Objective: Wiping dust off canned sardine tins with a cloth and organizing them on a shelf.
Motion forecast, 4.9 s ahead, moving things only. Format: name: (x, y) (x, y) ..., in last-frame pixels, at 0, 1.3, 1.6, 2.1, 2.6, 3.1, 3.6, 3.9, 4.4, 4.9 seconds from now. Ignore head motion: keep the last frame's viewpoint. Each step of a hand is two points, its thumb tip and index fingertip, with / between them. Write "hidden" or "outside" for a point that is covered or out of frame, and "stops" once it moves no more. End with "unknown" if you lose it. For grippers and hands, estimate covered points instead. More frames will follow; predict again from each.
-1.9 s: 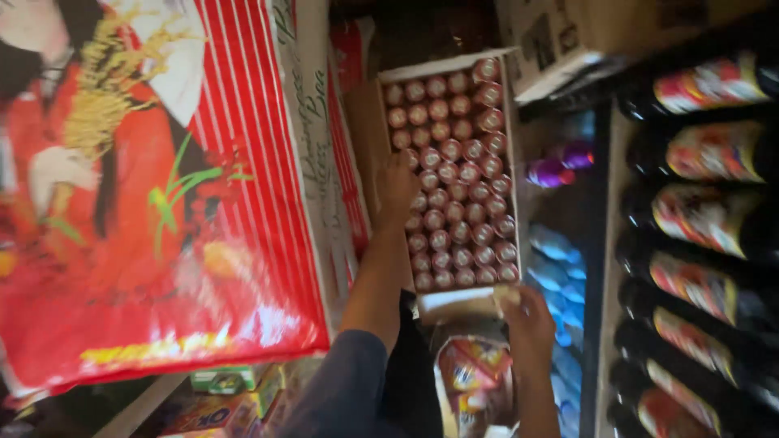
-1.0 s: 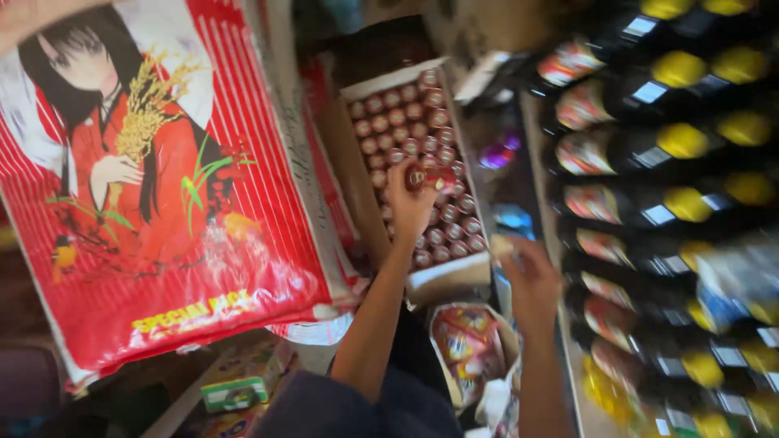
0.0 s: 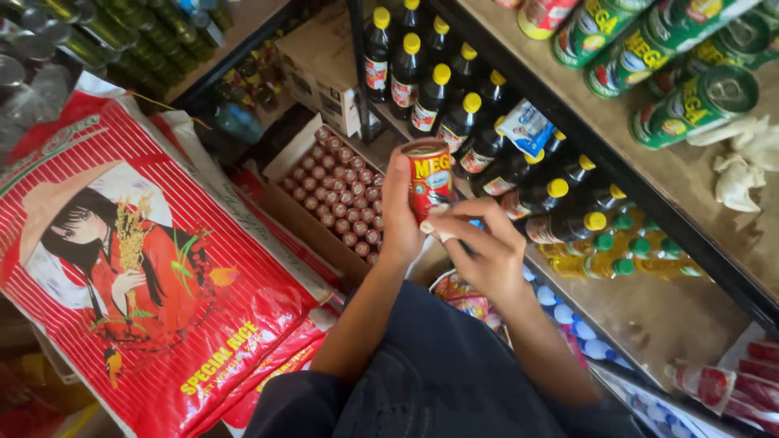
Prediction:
red Mega sardine can: (428, 180) (427, 179) (400, 147) (412, 160) (422, 177) (421, 173) (418, 177) (413, 166) (414, 165) (416, 173)
small white cloth: (435, 223) (457, 138) (403, 186) (419, 177) (426, 151) (429, 138) (433, 144) (408, 185) (407, 188) (424, 155)
left hand: (407, 160)/(432, 149) (411, 156)/(431, 129) (375, 132)/(396, 107) (398, 144)/(412, 121) (408, 152)/(425, 131) (398, 147)/(417, 128) (410, 148)/(426, 131) (397, 144)/(407, 134) (395, 142)/(410, 133) (402, 142)/(421, 137)
right hand: (438, 225)/(433, 220) (455, 139)/(464, 141) (410, 195)/(403, 194) (422, 174)/(425, 179) (435, 154)/(431, 155) (427, 140)/(431, 133) (431, 148)/(436, 137) (419, 190)/(416, 183) (409, 184)/(405, 183) (419, 157)/(422, 151)

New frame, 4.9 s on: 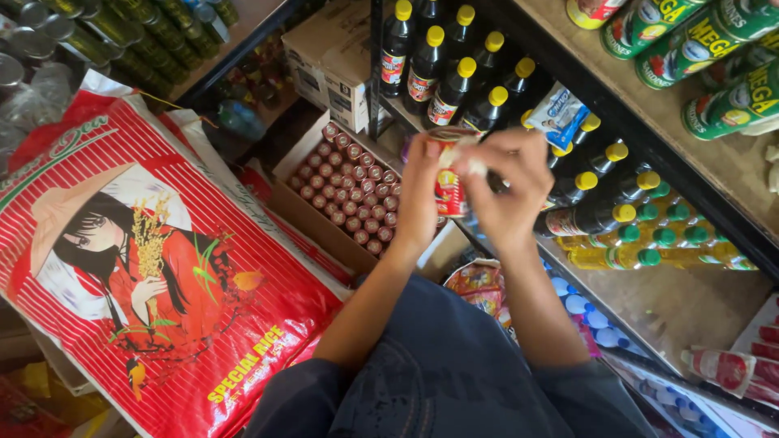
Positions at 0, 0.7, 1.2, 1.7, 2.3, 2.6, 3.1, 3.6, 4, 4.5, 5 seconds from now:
red Mega sardine can: (449, 175) (429, 153) (440, 156) (448, 167) (459, 184) (440, 169) (455, 185) (450, 175) (455, 176) (456, 176) (449, 181)
small white cloth: (463, 158) (435, 198) (447, 202) (457, 186) (467, 148) (452, 188) (463, 156) (485, 152) (475, 162) (512, 142) (468, 160)
left hand: (436, 144)/(452, 135) (412, 135)/(430, 119) (417, 139)/(428, 126) (436, 146)/(442, 130) (451, 154)/(468, 137) (416, 145)/(438, 127) (433, 155)/(452, 131) (425, 155)/(442, 128) (437, 157)/(447, 130) (432, 156)/(447, 130) (435, 155)/(452, 140)
right hand: (458, 162)/(460, 154) (437, 200)/(440, 193) (440, 202)/(443, 195) (453, 189)/(456, 178) (462, 149)/(468, 138) (446, 186)/(452, 182) (463, 158)/(465, 155) (479, 156)/(473, 153) (473, 168)/(463, 168) (512, 135)/(511, 135) (469, 158)/(467, 153)

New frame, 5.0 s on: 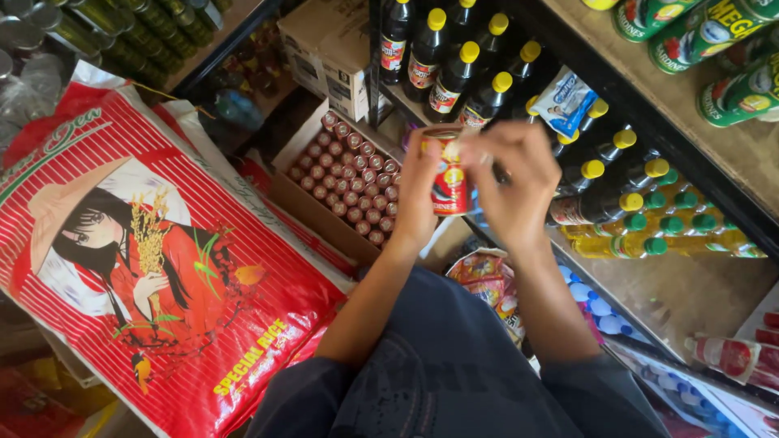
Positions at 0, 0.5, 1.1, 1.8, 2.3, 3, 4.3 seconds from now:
red Mega sardine can: (448, 172) (457, 174) (430, 152) (454, 169) (446, 172) (447, 166) (465, 138)
small white cloth: (466, 150) (474, 135) (434, 188) (473, 136) (466, 151) (459, 152) (498, 97)
left hand: (433, 145)/(451, 130) (446, 144)/(456, 131) (405, 130)/(421, 119) (448, 144)/(456, 130) (440, 142)/(450, 130) (436, 140)/(444, 134) (458, 108)/(473, 98)
right hand: (468, 147)/(466, 142) (474, 137)/(479, 129) (431, 191)/(435, 181) (466, 142)/(476, 130) (463, 153)/(467, 146) (454, 153)/(458, 147) (490, 94)/(504, 75)

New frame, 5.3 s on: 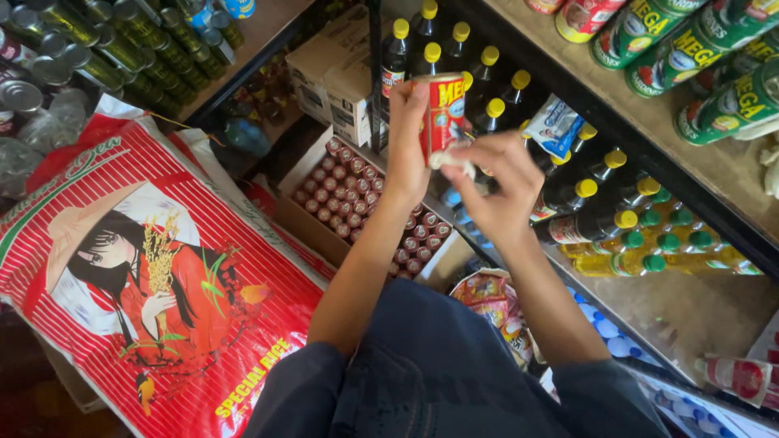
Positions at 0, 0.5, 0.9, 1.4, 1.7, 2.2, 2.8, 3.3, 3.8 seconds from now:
red Mega sardine can: (444, 117) (448, 125) (443, 138) (453, 151) (432, 133) (449, 152) (454, 162) (463, 170) (453, 166)
small white cloth: (449, 161) (457, 168) (457, 165) (472, 138) (439, 183) (472, 159) (480, 164) (485, 148) (467, 181)
left hand: (422, 91)/(429, 93) (435, 109)/(445, 98) (425, 117)/(434, 106) (453, 125)/(459, 115) (407, 117)/(420, 114) (440, 127)/(443, 112) (477, 163)/(461, 132) (482, 169)/(465, 141) (472, 167)/(457, 137)
right hand: (445, 167)/(453, 152) (441, 161)/(444, 154) (444, 161)/(452, 151) (456, 140)/(463, 128) (424, 182)/(434, 171) (463, 157)/(466, 154) (487, 172)/(479, 173) (491, 152)/(482, 150) (467, 183)/(460, 182)

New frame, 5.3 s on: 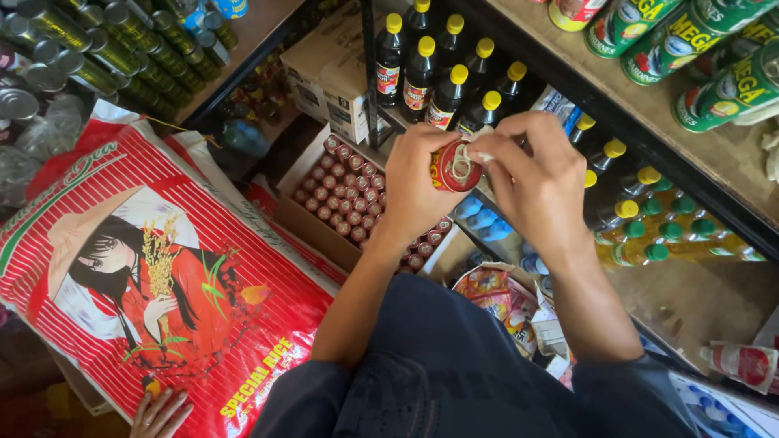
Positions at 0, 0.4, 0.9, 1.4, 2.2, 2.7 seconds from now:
small white cloth: (477, 146) (463, 163) (479, 163) (470, 153) (473, 166) (472, 169)
right hand: (479, 142)/(475, 148) (464, 160)/(461, 164) (478, 163)/(472, 167) (472, 152)/(462, 153) (469, 171)/(463, 170) (468, 170)/(458, 172)

